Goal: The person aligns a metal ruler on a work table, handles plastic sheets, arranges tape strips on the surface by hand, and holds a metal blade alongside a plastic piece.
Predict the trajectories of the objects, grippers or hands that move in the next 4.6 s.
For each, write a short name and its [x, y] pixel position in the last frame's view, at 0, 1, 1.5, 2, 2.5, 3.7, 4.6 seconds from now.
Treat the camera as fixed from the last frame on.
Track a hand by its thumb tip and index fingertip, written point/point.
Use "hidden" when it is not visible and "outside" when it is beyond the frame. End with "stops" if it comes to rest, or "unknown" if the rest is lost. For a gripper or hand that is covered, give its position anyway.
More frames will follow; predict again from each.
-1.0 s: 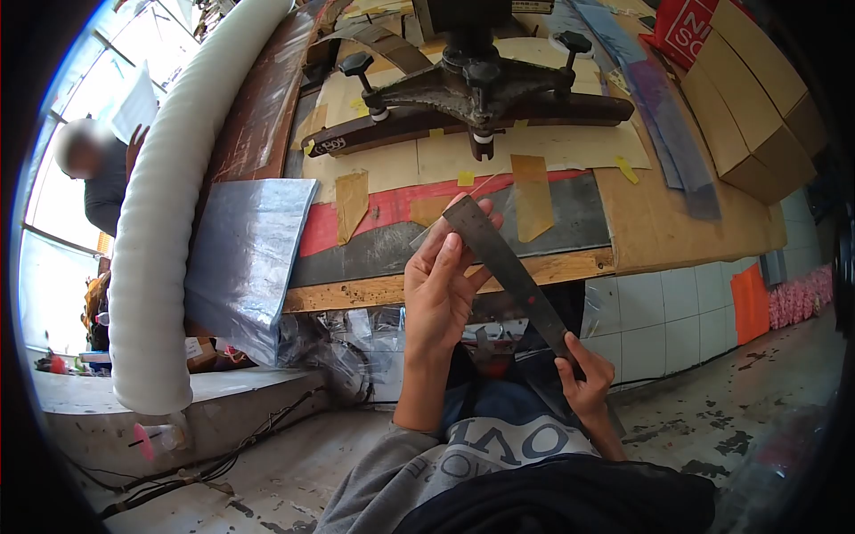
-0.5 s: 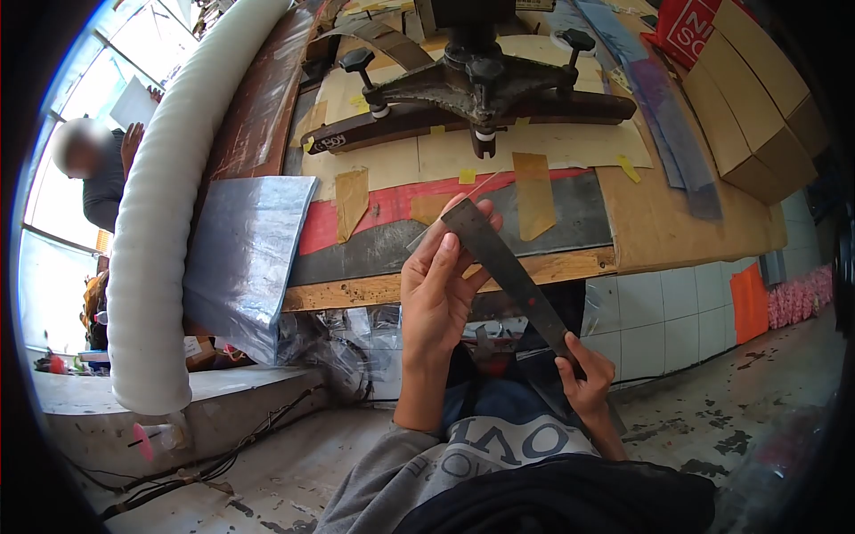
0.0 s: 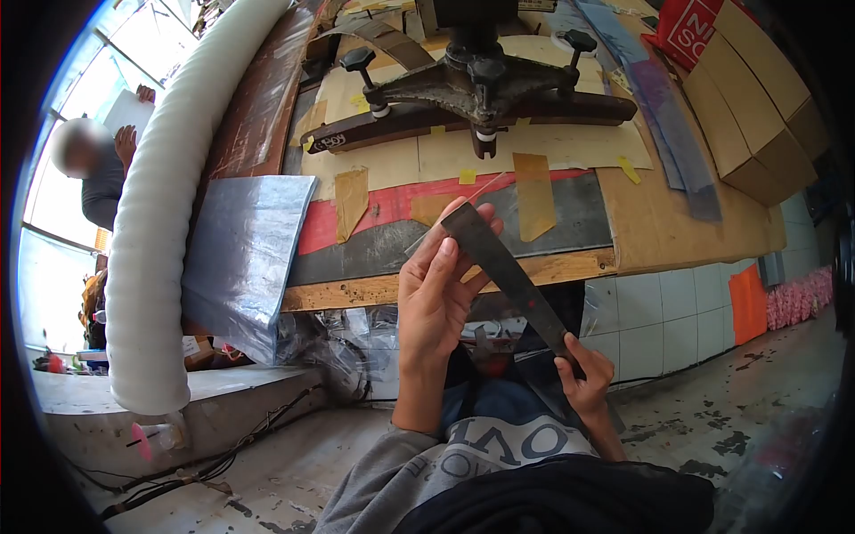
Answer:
long flat metal blade: [517, 286] [535, 277] [533, 278] [531, 280] [529, 283] [527, 283] [515, 284]
clear plastic piece: [445, 222] [440, 238] [438, 241] [434, 244] [430, 245] [424, 247] [418, 246]
left hand: [448, 239]/[459, 199] [444, 249]/[466, 190] [434, 256]/[460, 196] [427, 262]/[453, 198] [416, 267]/[456, 200] [407, 271]/[456, 202] [400, 275]/[442, 204]

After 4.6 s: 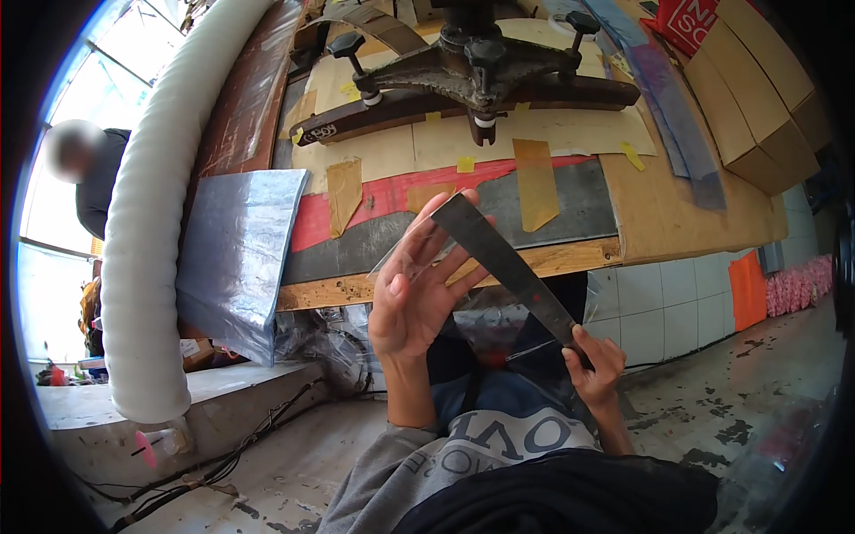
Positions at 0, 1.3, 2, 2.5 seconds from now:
long flat metal blade: [517, 276] [512, 276] [603, 231] [581, 230]
clear plastic piece: [415, 243] [406, 242] [371, 264] [353, 317]
left hand: [397, 277]/[440, 195] [388, 275]/[427, 195] [366, 295]/[366, 252] [348, 328]/[342, 291]
right hand: [564, 350]/[574, 323] [556, 350]/[568, 325] [618, 312]/[628, 279] [603, 310]/[611, 279]

